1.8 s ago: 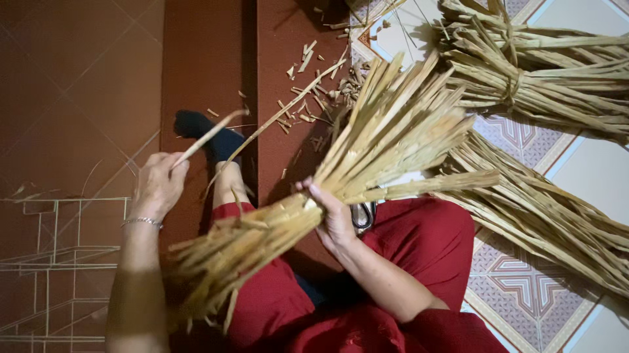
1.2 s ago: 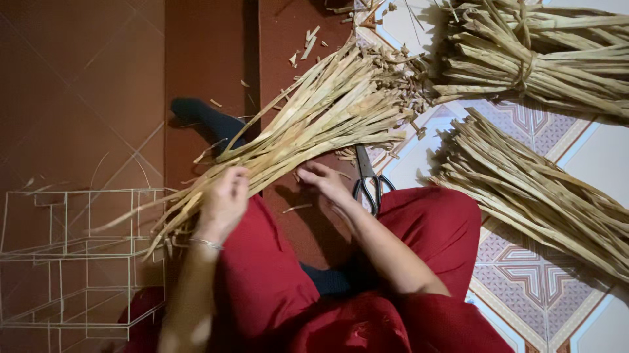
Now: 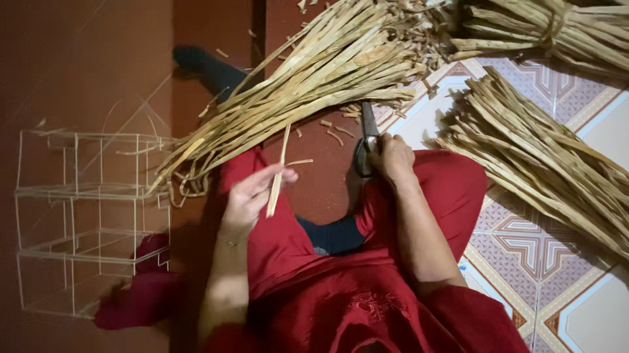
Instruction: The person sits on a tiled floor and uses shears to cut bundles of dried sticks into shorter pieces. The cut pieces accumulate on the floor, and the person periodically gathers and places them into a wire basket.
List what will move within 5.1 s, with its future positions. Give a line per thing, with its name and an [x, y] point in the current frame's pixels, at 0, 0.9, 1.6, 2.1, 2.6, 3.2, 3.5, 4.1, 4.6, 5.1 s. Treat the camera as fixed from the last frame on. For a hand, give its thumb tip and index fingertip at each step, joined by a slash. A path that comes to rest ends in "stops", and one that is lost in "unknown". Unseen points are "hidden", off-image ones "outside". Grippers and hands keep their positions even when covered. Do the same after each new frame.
black-handled shears: [370, 137] [355, 202] [374, 166] [469, 129] [528, 123] [569, 108] [548, 117] [586, 114] [592, 117] outside
single dried stalk strip: [278, 178] [205, 226] [250, 214] [272, 200] [258, 203] hidden hidden hidden hidden hidden
small bunch of dried stalks: hidden hidden hidden hidden hidden [293, 163] [331, 177] [331, 177] [319, 175] [291, 145]
left hand: [272, 186]/[281, 172] [290, 145]/[288, 138] [326, 135]/[327, 130] [342, 135]/[343, 136] [342, 122]/[339, 119] [370, 107]/[363, 104] [367, 104]/[362, 103] [366, 111]/[365, 107] [349, 100]/[348, 101] [374, 117]/[377, 111]
right hand: [369, 150]/[381, 140] [383, 151]/[390, 139] [369, 169]/[362, 159] [349, 174]/[361, 150] [396, 153]/[387, 149] [413, 137]/[408, 130] [376, 151]/[389, 131] [377, 154]/[386, 134] [423, 144]/[407, 146] [439, 142]/[422, 135]

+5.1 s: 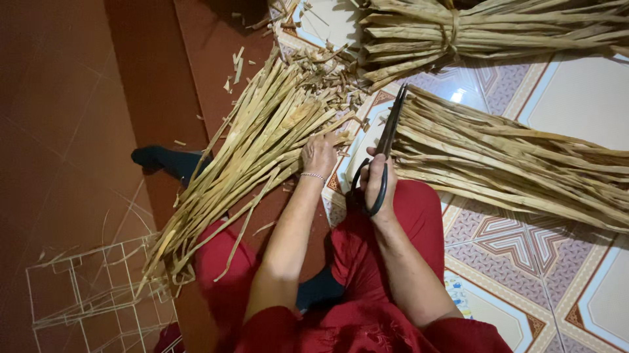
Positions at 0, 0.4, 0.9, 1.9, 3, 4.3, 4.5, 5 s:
black-handled shears: [382, 152] [347, 170] [334, 172] [381, 155] [330, 171] [340, 165] [332, 167] [329, 168]
small bunch of dried stalks: [260, 196] [258, 207] [255, 209] [258, 202] [250, 217] [248, 206] [247, 213] [247, 213]
left hand: [329, 144]/[329, 139] [318, 143]/[314, 136] [312, 147]/[311, 145] [315, 147]/[314, 142] [313, 151]/[313, 153] [307, 130]/[302, 134] [309, 137]/[306, 137] [310, 140]/[309, 145]
right hand: [380, 156]/[368, 151] [342, 177]/[348, 158] [329, 188]/[337, 162] [380, 161]/[366, 155] [325, 188]/[332, 166] [334, 175]/[340, 162] [329, 180]/[334, 162] [327, 181]/[332, 173]

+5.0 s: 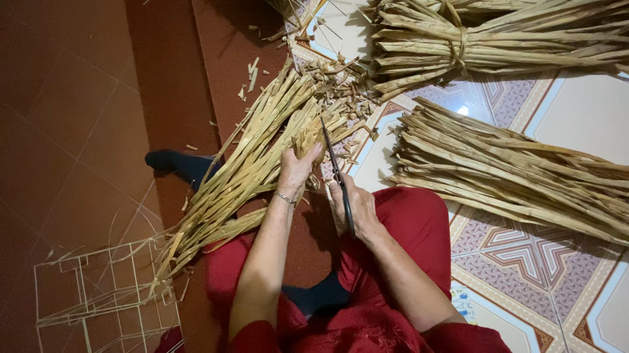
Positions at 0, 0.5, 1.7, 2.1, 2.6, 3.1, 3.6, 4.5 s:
black-handled shears: [337, 174] [354, 167] [334, 176] [336, 177] [332, 179] [377, 167] [372, 168] [340, 176]
small bunch of dried stalks: [255, 216] [249, 204] [258, 211] [258, 214] [258, 214] [255, 210] [262, 201] [258, 220]
left hand: [319, 147]/[318, 151] [297, 127]/[291, 130] [316, 147]/[314, 146] [316, 151]/[316, 146] [314, 150]/[310, 143] [301, 138]/[301, 145] [332, 148]/[324, 146] [323, 154]/[320, 149]
right hand: [335, 186]/[339, 179] [351, 174]/[349, 183] [329, 190]/[336, 175] [329, 189]/[336, 181] [327, 191]/[336, 179] [377, 168]/[362, 170] [371, 168]/[360, 169] [334, 189]/[341, 175]

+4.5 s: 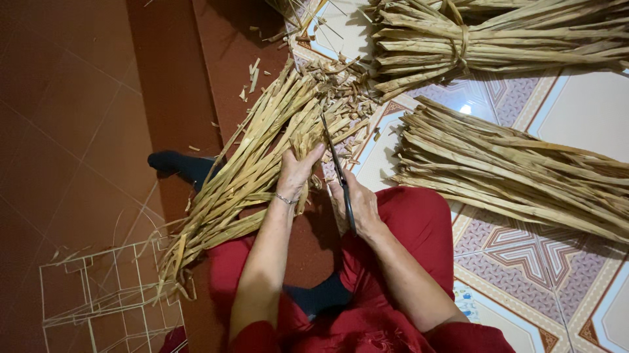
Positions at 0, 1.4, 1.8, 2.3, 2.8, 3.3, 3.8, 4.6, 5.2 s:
black-handled shears: [339, 172] [354, 165] [349, 169] [359, 168] [375, 156] [373, 162] [371, 160] [329, 177] [327, 178]
left hand: [322, 149]/[319, 145] [323, 149]/[321, 151] [324, 153]/[321, 154] [325, 160]/[322, 148] [336, 187]/[335, 174] [336, 188]/[335, 177] [333, 185]/[331, 186] [303, 161]/[294, 149] [305, 161]/[297, 149]
right hand: [333, 184]/[341, 170] [352, 173]/[355, 159] [343, 178]/[344, 168] [348, 177]/[346, 169] [350, 176]/[358, 154] [345, 182]/[358, 154] [347, 182]/[354, 160] [322, 205]/[336, 171] [321, 203]/[334, 170]

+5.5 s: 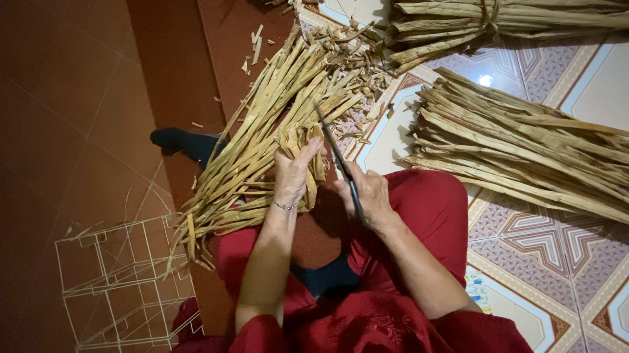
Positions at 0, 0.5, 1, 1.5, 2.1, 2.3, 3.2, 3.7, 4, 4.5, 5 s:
black-handled shears: [341, 165] [402, 146] [397, 147] [362, 153] [357, 155] [364, 145] [319, 138] stops
small bunch of dried stalks: [263, 201] [268, 192] [281, 170] [269, 193] [267, 196] [265, 193] [243, 164] [305, 178] [306, 195] [295, 235] [110, 320]
left hand: [318, 140]/[316, 134] [333, 124]/[329, 122] [350, 112]/[351, 106] [335, 127]/[330, 118] [335, 129]/[331, 122] [322, 133]/[322, 130] [269, 109]/[266, 102] [354, 215]/[354, 202] [281, 194]/[291, 179] [239, 238]/[247, 231] [79, 305]/[79, 278]
right hand: [336, 182]/[341, 164] [410, 146]/[385, 144] [404, 148]/[382, 145] [357, 164]/[364, 142] [353, 167]/[356, 158] [353, 158]/[364, 146] [291, 213]/[294, 134] [340, 148]/[343, 141] [348, 183]/[354, 174] [372, 193]/[371, 181] [293, 294]/[272, 313]

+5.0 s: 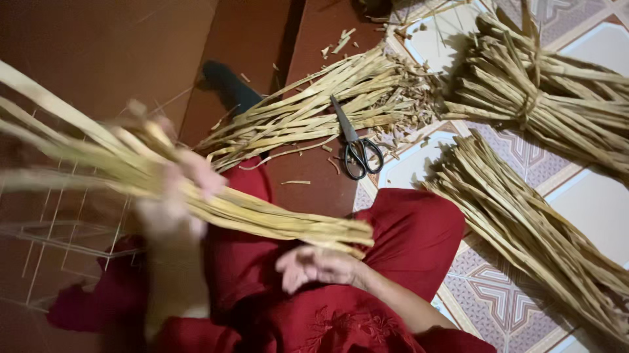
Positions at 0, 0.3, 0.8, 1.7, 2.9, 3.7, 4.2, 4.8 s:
black-handled shears: [353, 140] [353, 140] [351, 147] [448, 150] [447, 149] [430, 159] [379, 169] [371, 167]
small bunch of dried stalks: [177, 186] [164, 135] [317, 105] [316, 117] [308, 128] [303, 126] [273, 117] [259, 120]
left hand: [163, 154]/[168, 132] [178, 54]/[182, 69] [338, 109]/[330, 109] [324, 132]/[325, 117] [311, 150]/[313, 133] [310, 139]/[304, 133] [279, 126]/[271, 134] [258, 123]/[261, 126]
right hand: [317, 249]/[280, 264] [365, 237]/[331, 234] [347, 174]/[363, 158] [444, 168]/[434, 144] [440, 155]/[436, 144] [429, 171]/[415, 152] [406, 173]/[370, 156] [402, 176]/[358, 157]

